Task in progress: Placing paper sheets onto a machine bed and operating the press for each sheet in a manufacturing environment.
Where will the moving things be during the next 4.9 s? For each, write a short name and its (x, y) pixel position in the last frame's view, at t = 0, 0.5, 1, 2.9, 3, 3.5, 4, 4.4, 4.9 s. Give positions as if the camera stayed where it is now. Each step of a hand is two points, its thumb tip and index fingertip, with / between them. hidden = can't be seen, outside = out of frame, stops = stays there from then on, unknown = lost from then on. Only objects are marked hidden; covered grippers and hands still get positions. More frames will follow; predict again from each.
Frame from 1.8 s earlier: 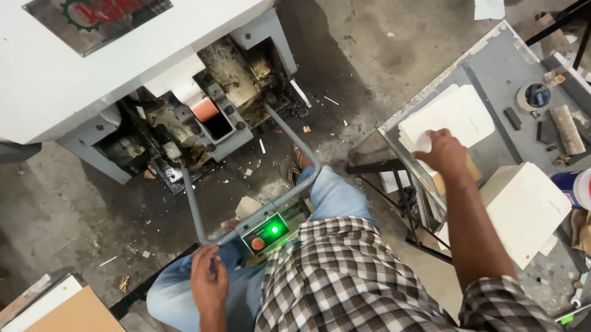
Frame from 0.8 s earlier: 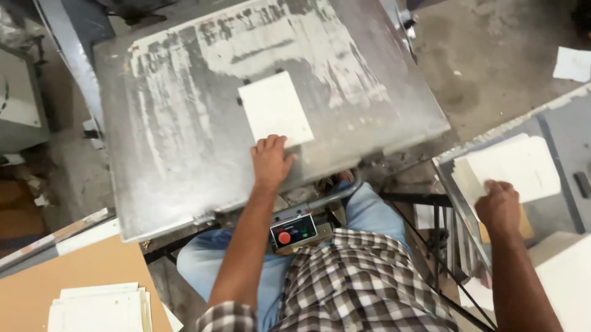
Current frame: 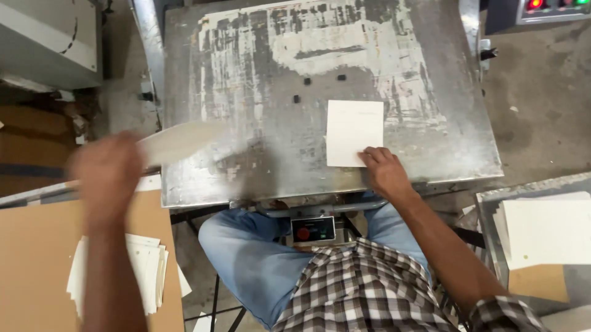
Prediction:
white paper sheet: (177, 143) (105, 272) (67, 286) hidden hidden hidden (134, 264) stops
white paper sheet: (355, 133) (328, 120) (328, 120) hidden hidden (343, 54) (332, 118) (333, 115) (71, 209)
white paper sheet: (549, 232) (549, 232) (549, 232) (558, 228) (558, 228) (559, 230) (570, 234) (506, 144) (339, 124)
left hand: (131, 153)/(129, 155) (102, 298)/(109, 303) (62, 326)/(69, 322) (171, 244)/(169, 238) (182, 229)/(180, 222) (293, 165)/(293, 158) (332, 159)/(324, 140) (317, 141)/(324, 128) (82, 257)/(88, 248)
right hand: (375, 170)/(363, 154) (350, 151)/(338, 139) (351, 151)/(337, 139) (502, 244)/(524, 232) (505, 245)/(521, 231) (506, 250)/(523, 234) (532, 254)/(537, 238) (508, 183)/(499, 177) (360, 159)/(347, 144)

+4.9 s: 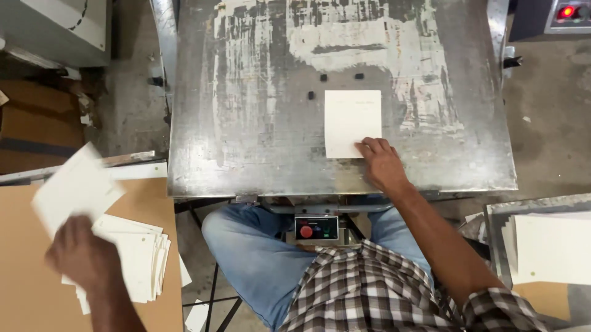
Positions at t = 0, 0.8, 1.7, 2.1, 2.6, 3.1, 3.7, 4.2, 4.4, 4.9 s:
white paper sheet: (78, 192) (106, 279) (113, 270) (113, 270) (113, 270) (113, 270) (113, 270) (113, 270) (113, 270) hidden
white paper sheet: (353, 124) (337, 117) hidden hidden hidden (356, 29) (345, 119) (226, 146) (86, 205) (108, 277)
white paper sheet: (554, 249) (554, 249) (554, 249) (554, 249) (564, 249) (561, 247) (545, 248) (376, 137) (353, 126) (340, 119)
left hand: (86, 240)/(91, 231) (151, 287)/(137, 279) (234, 219)/(232, 206) (261, 218)/(263, 207) (270, 224)/(274, 214) (305, 193)/(312, 186) (339, 157)/(345, 147) (178, 162)/(189, 147) (78, 238)/(85, 240) (146, 275)/(147, 271)
right hand: (371, 161)/(359, 145) (354, 155)/(346, 138) (373, 130)/(379, 115) (492, 241)/(525, 232) (505, 259)/(527, 250) (513, 259)/(528, 250) (585, 259)/(583, 253) (393, 175)/(381, 156) (373, 162)/(361, 146) (361, 152)/(349, 139)

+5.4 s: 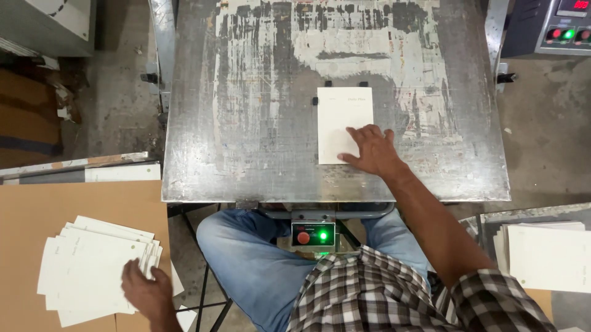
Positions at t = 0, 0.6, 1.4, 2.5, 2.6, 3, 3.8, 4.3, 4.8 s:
white paper sheet: (97, 279) (116, 270) (116, 270) (116, 270) (116, 270) (116, 270) (116, 270) hidden hidden
white paper sheet: (345, 124) (360, 41) hidden (351, 107) (345, 119) (348, 111) (83, 265) (91, 280) (100, 267)
white paper sheet: (552, 258) (552, 258) (552, 258) (545, 255) (518, 255) (524, 164) (338, 119) (339, 120) (341, 125)
left hand: (152, 269)/(136, 262) (275, 219)/(279, 208) (292, 228)/(297, 219) (344, 147)/(341, 125) (339, 158)/(338, 131) (323, 132)/(329, 127) (105, 282)/(110, 281) (129, 277)/(125, 277) (159, 267)/(149, 261)
right hand: (343, 157)/(352, 130) (366, 81)/(380, 60) (482, 264)/(515, 256) (525, 274)/(524, 258) (535, 275)/(532, 260) (527, 213)/(511, 205) (358, 156)/(344, 139) (360, 155)/(346, 140) (334, 149)/(344, 124)

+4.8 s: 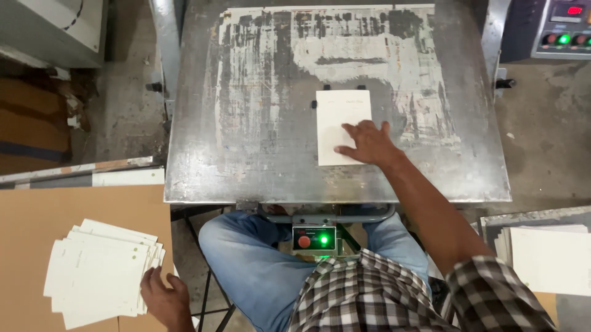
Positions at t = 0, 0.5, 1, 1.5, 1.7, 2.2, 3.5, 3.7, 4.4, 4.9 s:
white paper sheet: (344, 127) hidden hidden hidden hidden (357, 95) (59, 272) (92, 286) (109, 281) (109, 281)
white paper sheet: (554, 262) (554, 262) (554, 262) (562, 252) (562, 255) (564, 256) (341, 125) (341, 126) (340, 124) (351, 65)
left hand: (168, 275)/(159, 269) (249, 226)/(249, 214) (284, 229)/(287, 221) (281, 233)/(286, 225) (289, 227)/(294, 217) (352, 152)/(352, 144) (70, 296)/(76, 304) (120, 289)/(121, 293) (182, 286)/(176, 279) (183, 279)/(181, 271)
right hand: (338, 152)/(346, 127) (379, 143)/(386, 124) (498, 257)/(535, 252) (512, 265)/(529, 254) (511, 268)/(528, 255) (526, 273)/(529, 261) (361, 159)/(349, 145) (361, 162)/(348, 146) (362, 156)/(349, 145) (344, 94)/(352, 65)

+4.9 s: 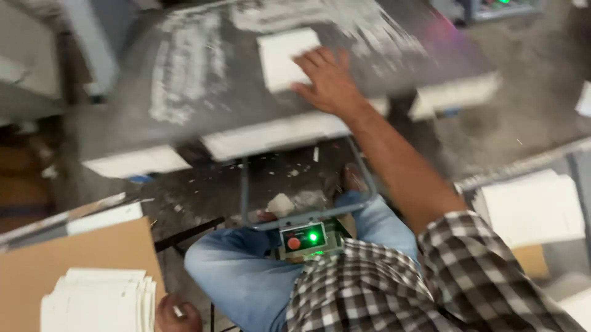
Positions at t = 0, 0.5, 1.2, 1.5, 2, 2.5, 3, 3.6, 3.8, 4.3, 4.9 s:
white paper sheet: (290, 59) hidden hidden hidden (308, 122) (298, 128) (7, 308) outside outside outside outside
white paper sheet: (534, 210) (534, 210) (531, 203) (531, 202) (535, 204) (455, 123) (313, 127) (308, 122) (309, 124) (308, 121) hidden
left hand: (181, 302)/(176, 294) (187, 247)/(185, 240) (231, 241)/(232, 231) (253, 218)/(256, 209) (313, 156)/(302, 134) (266, 143)/(275, 132) outside (140, 327)/(135, 322) (148, 326)/(136, 325) (195, 285)/(186, 273) (268, 242)/(271, 232)
right hand: (293, 88)/(295, 59) (445, 187)/(456, 178) (493, 224)/(504, 208) (492, 223)/(505, 208) (507, 223)/(513, 209) (474, 161)/(465, 150) (340, 157)/(324, 145) (333, 150)/(319, 140) (330, 156)/(319, 139) (308, 140)/(316, 116) (385, 166)/(387, 156)

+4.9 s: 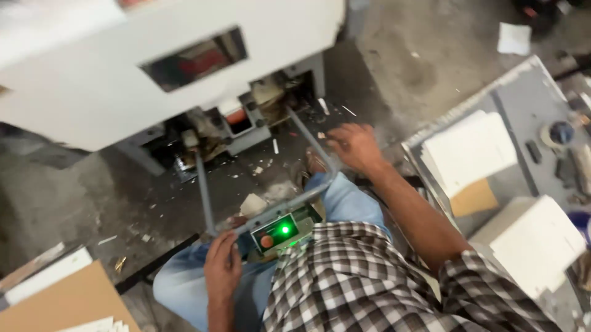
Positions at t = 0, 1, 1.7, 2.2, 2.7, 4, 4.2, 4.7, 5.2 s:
white paper sheet: hidden hidden (244, 122) (225, 141) outside outside outside hidden hidden
white paper sheet: (473, 152) (474, 152) (471, 153) (333, 107) (247, 127) (240, 119) (212, 75) hidden hidden
left hand: (235, 246)/(235, 235) (235, 246)/(238, 235) (266, 160)/(251, 139) (199, 157)/(204, 149) outside outside outside/(174, 330) (151, 295)/(145, 291) (187, 277)/(183, 267)
right hand: (332, 144)/(332, 134) (446, 180)/(454, 159) (478, 170)/(475, 163) (369, 140)/(354, 125) (282, 151)/(263, 142) (236, 134)/(242, 110) (235, 107)/(238, 80) (420, 166)/(436, 148) (448, 182)/(464, 157)

